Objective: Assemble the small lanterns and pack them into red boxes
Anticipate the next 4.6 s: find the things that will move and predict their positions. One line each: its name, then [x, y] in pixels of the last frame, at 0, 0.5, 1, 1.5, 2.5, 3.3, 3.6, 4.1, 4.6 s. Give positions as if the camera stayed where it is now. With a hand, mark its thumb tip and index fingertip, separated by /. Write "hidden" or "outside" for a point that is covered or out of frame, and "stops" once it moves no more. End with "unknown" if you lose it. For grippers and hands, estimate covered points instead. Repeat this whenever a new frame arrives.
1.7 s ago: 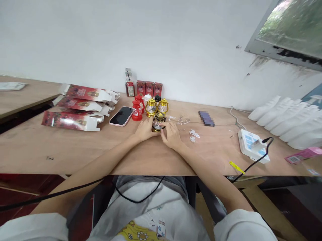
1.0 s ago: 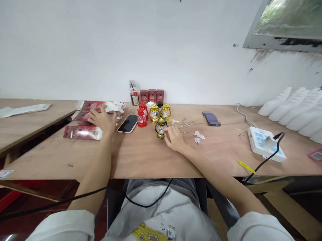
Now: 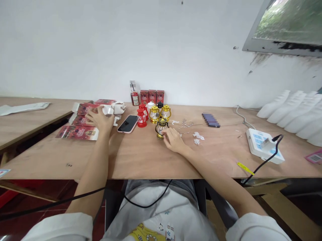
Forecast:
red printed lantern box: [92, 109] [92, 108] [95, 108] [106, 85] [167, 108] [170, 108] stops
left hand: [114, 115]/[103, 108] [106, 111]/[102, 110] [92, 111]/[93, 108] [106, 103]/[108, 102] [165, 133]/[164, 133] [134, 114]/[128, 110] [134, 119]/[128, 118] [127, 112]/[123, 110] [126, 111]/[126, 107]
right hand: [165, 136]/[160, 135] [165, 136]/[160, 135] [165, 136]/[160, 134] [166, 134]/[165, 127] [171, 128]/[173, 118] [179, 122]/[180, 116] stops

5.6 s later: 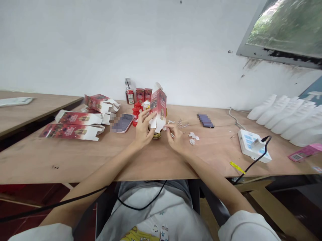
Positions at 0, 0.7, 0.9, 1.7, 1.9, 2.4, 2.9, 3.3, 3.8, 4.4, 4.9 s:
red printed lantern box: [158, 108] [161, 109] [162, 110] [164, 109] [164, 110] [165, 110] [165, 111] [160, 116] [155, 126] [151, 127] [150, 127]
left hand: [155, 124]/[155, 112] [153, 123]/[157, 112] [155, 125]/[160, 114] [165, 132]/[169, 127] [166, 134]/[169, 130] [164, 135]/[166, 129] [165, 136]/[165, 130] [164, 133]/[163, 129] [163, 134]/[161, 125] [162, 134]/[159, 127] [164, 139]/[161, 128]
right hand: [167, 130]/[164, 127] [161, 134]/[163, 125] [166, 130]/[167, 123] [172, 129]/[180, 129] [169, 131]/[176, 126] [169, 134]/[172, 127] [172, 133]/[174, 130] [172, 133]/[174, 130] [173, 131]/[167, 121] [164, 132]/[166, 126] [164, 131]/[168, 127]

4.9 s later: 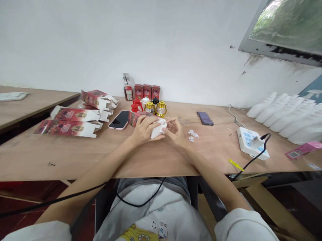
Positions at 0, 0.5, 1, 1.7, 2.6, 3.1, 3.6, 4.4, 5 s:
bronze mini lantern: [154, 127] [154, 127] [154, 127] [154, 127] [154, 127] hidden hidden [176, 103] [168, 110]
red printed lantern box: [148, 124] [149, 124] [148, 120] [152, 115] [150, 125] [154, 134] [156, 134] [157, 135] [158, 137]
left hand: [163, 136]/[160, 125] [164, 138]/[160, 129] [159, 144]/[159, 128] [158, 120]/[144, 102] [148, 119]/[147, 113] [155, 128]/[156, 124] [158, 132]/[161, 128] stops
right hand: [163, 129]/[167, 124] [160, 133]/[163, 118] [163, 138]/[165, 128] [155, 138]/[153, 136] [159, 128]/[162, 115] [159, 128]/[159, 124] [161, 126]/[161, 124] [187, 107]/[185, 109] [179, 109]/[174, 109]

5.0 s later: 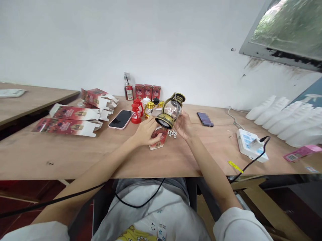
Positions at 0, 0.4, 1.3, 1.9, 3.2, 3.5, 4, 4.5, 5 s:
bronze mini lantern: [171, 110] [171, 110] [164, 115] [158, 120] hidden hidden hidden hidden hidden
left hand: [161, 133]/[161, 128] [161, 133]/[162, 127] [162, 132]/[160, 120] [160, 131]/[154, 119] [161, 132]/[164, 119] [160, 131]/[165, 122] [160, 133]/[162, 122] [158, 130]/[161, 120] [159, 131]/[160, 118]
right hand: [180, 110]/[175, 110] [179, 109]/[179, 114] [169, 116]/[174, 118] [162, 124]/[166, 119] [167, 122]/[164, 121] [167, 122]/[166, 115] [168, 121]/[162, 114] [164, 123]/[161, 122] [160, 127]/[159, 121]

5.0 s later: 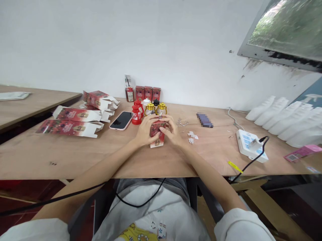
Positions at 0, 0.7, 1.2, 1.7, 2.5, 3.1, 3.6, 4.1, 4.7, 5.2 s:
red printed lantern box: [158, 133] [162, 118] [169, 111] [173, 106] [166, 96] [141, 93] [144, 94] stops
left hand: [159, 132]/[160, 119] [158, 129]/[156, 116] [163, 139]/[162, 129] [163, 139]/[161, 129] [164, 139]/[162, 129] [161, 140]/[163, 131] [164, 139]/[163, 129] [160, 134]/[161, 125] [138, 116]/[133, 106] [143, 121]/[135, 110]
right hand: [160, 128]/[159, 122] [158, 130]/[166, 114] unknown

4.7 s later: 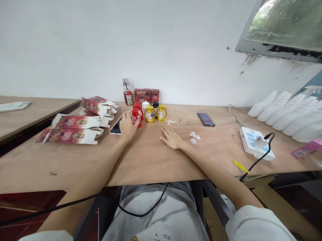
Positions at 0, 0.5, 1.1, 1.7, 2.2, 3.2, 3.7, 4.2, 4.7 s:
red mini lantern: [136, 117] [138, 117] [143, 119] [146, 122] [156, 128] [158, 128] [158, 129] stops
left hand: [138, 119]/[132, 110] [144, 124]/[134, 113] [147, 128]/[140, 118] [150, 121]/[150, 121] [155, 129]/[160, 128] [156, 129]/[161, 130] [157, 130]/[161, 130] [156, 126]/[160, 128] [152, 126]/[156, 125]
right hand: [160, 137]/[162, 129] [161, 137]/[162, 130] [165, 135]/[164, 135] [164, 131]/[164, 133] [163, 133]/[163, 134] [162, 136]/[161, 139] [164, 135]/[160, 137] [162, 135]/[159, 137] [170, 131]/[168, 130]

